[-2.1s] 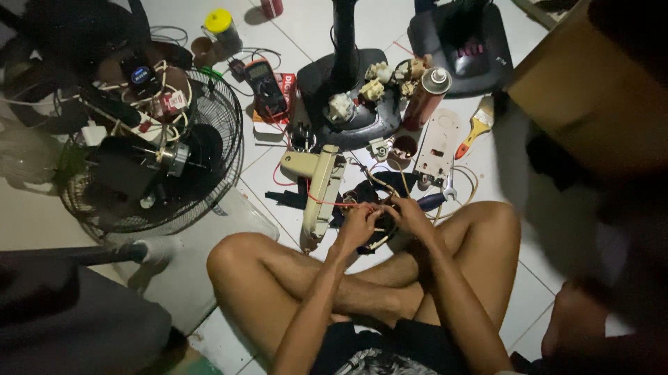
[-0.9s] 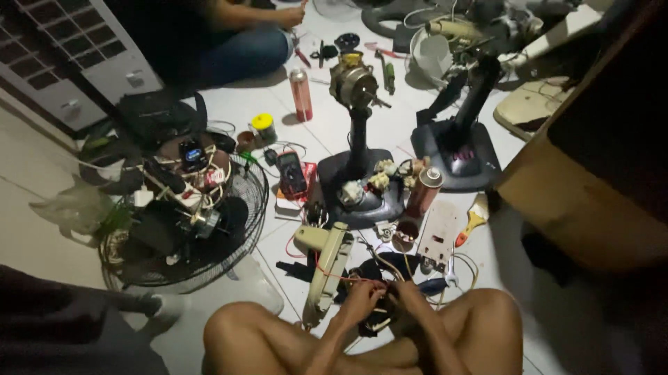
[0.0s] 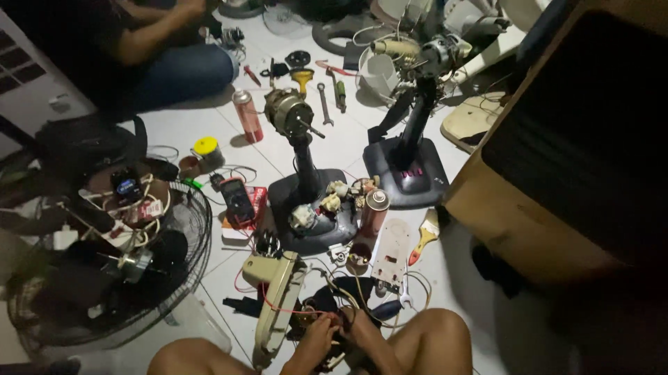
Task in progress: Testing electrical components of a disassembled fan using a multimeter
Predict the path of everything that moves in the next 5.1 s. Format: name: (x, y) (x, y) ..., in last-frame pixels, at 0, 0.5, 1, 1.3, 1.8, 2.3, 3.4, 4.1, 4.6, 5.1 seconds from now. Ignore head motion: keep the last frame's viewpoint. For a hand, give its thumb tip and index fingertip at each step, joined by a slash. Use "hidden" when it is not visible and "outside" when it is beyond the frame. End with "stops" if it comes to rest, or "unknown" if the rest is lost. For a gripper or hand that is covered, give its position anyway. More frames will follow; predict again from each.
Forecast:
right hand: (340, 322)/(341, 317) (340, 329)/(337, 322) (339, 331)/(335, 334) (349, 327)/(341, 324) (349, 326)/(344, 325) (349, 327)/(343, 326) (346, 326)/(344, 321) stops

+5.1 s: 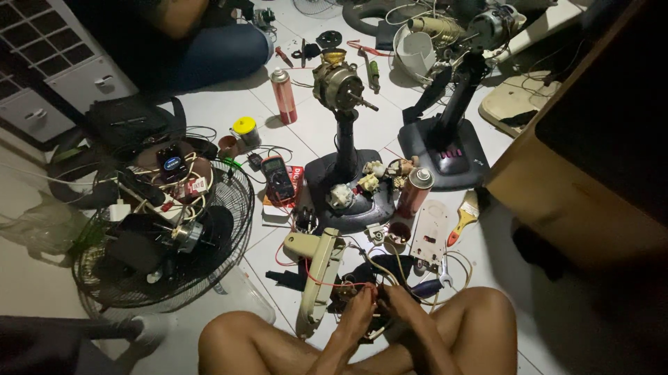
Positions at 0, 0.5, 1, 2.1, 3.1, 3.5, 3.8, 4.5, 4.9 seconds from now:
left hand: (371, 304)/(375, 293) (373, 305)/(377, 294) (370, 292)/(379, 296) (372, 298)/(376, 295) (375, 301)/(375, 293) (370, 286)/(376, 296) (370, 290)/(377, 295) (373, 301)/(376, 293) (371, 290)/(378, 293)

